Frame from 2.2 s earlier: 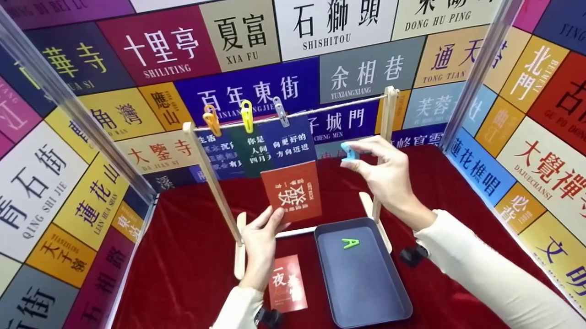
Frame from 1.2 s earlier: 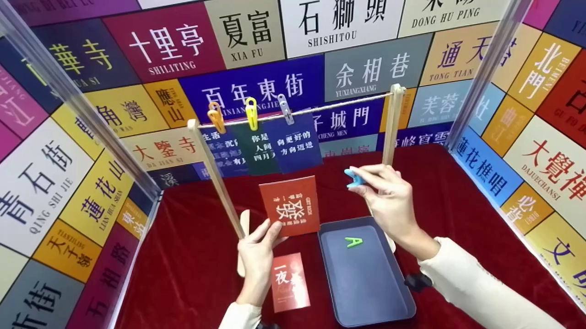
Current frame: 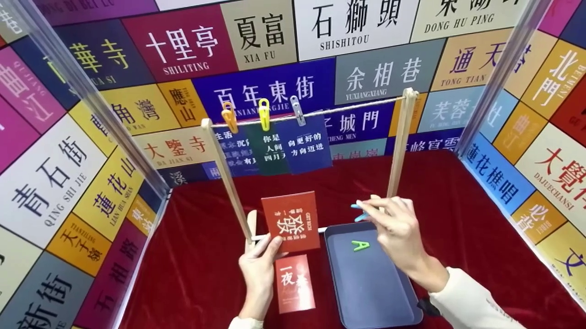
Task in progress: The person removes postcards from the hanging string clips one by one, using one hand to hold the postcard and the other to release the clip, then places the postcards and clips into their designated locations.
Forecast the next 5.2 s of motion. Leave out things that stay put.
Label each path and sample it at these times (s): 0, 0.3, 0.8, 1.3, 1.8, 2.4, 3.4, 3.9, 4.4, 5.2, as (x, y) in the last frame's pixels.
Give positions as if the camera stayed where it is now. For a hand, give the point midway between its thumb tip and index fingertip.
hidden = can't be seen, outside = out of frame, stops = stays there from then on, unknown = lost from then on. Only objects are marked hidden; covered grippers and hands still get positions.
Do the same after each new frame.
red postcard with large 發 character: (291, 222) (291, 223) (296, 233) (289, 243) (287, 255) (282, 267) (284, 280) (287, 280) stops
light blue clothespin: (360, 212) (358, 220) (358, 229) (357, 233) (358, 238) (360, 244) (361, 254) stops
left hand: (280, 230) (280, 231) (284, 240) (279, 251) (278, 261) (277, 274) (280, 285) (283, 285) stops
right hand: (366, 203) (366, 210) (370, 219) (370, 223) (369, 229) (372, 235) (369, 247) stops

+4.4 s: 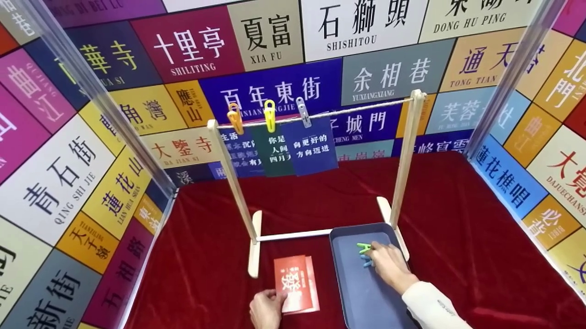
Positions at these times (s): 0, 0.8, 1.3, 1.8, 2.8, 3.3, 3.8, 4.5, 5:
left hand: (288, 287) (289, 287) (288, 284) (293, 280) (298, 257) (300, 245) (299, 234) (302, 217) (300, 206)
right hand: (376, 254) (377, 253) (373, 251) (370, 254) (367, 237) (366, 226) (369, 214) (362, 197) (357, 185)

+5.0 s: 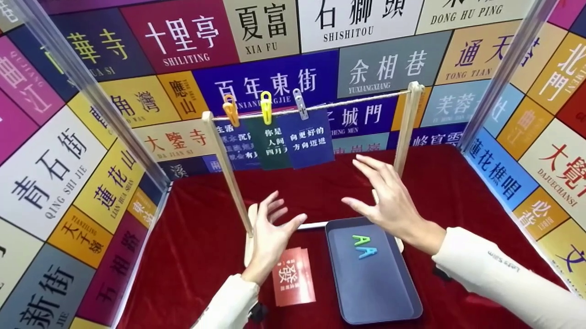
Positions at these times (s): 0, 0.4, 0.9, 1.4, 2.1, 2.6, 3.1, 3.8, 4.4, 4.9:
left hand: (297, 198) (302, 191) (304, 184) (302, 174) (301, 167) (298, 161) (299, 159) stops
right hand: (354, 177) (348, 167) (340, 157) (333, 144) (326, 124) (319, 108) (313, 101) (305, 95) stops

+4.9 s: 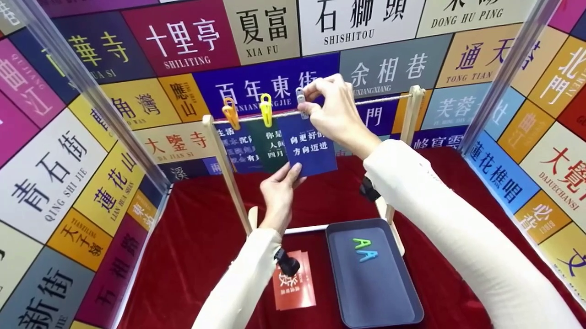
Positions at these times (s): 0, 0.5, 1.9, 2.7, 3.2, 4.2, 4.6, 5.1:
blue postcard with two lines of white text: (309, 144) (307, 144) (300, 155) (303, 160) (301, 164) (291, 173) (293, 185) (287, 198)
gray clothespin: (302, 102) (302, 100) (321, 100) (337, 111) (344, 124) (348, 148) (350, 160) (357, 181)
left hand: (302, 159) (301, 160) (292, 172) (292, 176) (290, 181) (281, 190) (282, 202) (278, 213)
right hand: (307, 98) (307, 95) (326, 99) (340, 109) (347, 120) (351, 146) (354, 157) (362, 178)

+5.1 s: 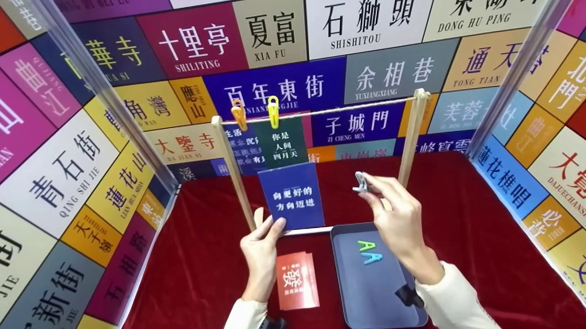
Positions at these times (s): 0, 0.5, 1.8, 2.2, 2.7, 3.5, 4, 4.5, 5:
blue postcard with two lines of white text: (292, 197) (295, 205) (306, 232) (307, 238) (303, 244) (299, 263) (297, 270) (296, 277) (294, 281)
gray clothespin: (361, 182) (370, 197) (367, 241) (366, 251) (368, 257) (369, 266) (370, 266) (374, 268) (373, 274)
left hand: (283, 213) (285, 222) (298, 245) (299, 251) (296, 258) (293, 272) (290, 279) (290, 285) (289, 289)
right hand: (366, 179) (375, 193) (377, 235) (377, 244) (378, 250) (382, 258) (382, 259) (382, 260) (383, 268)

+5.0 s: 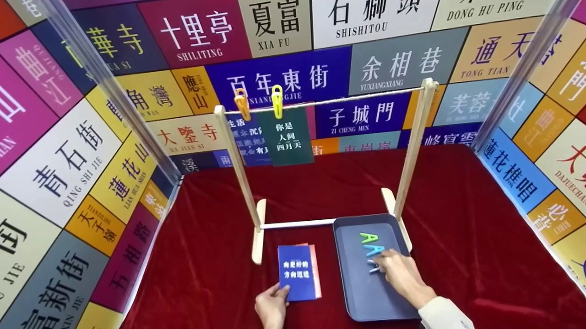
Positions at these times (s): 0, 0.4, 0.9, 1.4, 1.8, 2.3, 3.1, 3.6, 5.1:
left hand: (291, 279) (290, 279) (291, 279) (291, 273) (292, 268) (294, 265) (297, 249) (292, 232) (296, 189)
right hand: (385, 260) (387, 262) (387, 261) (387, 260) (381, 255) (378, 254) (367, 240) (358, 225) (338, 193)

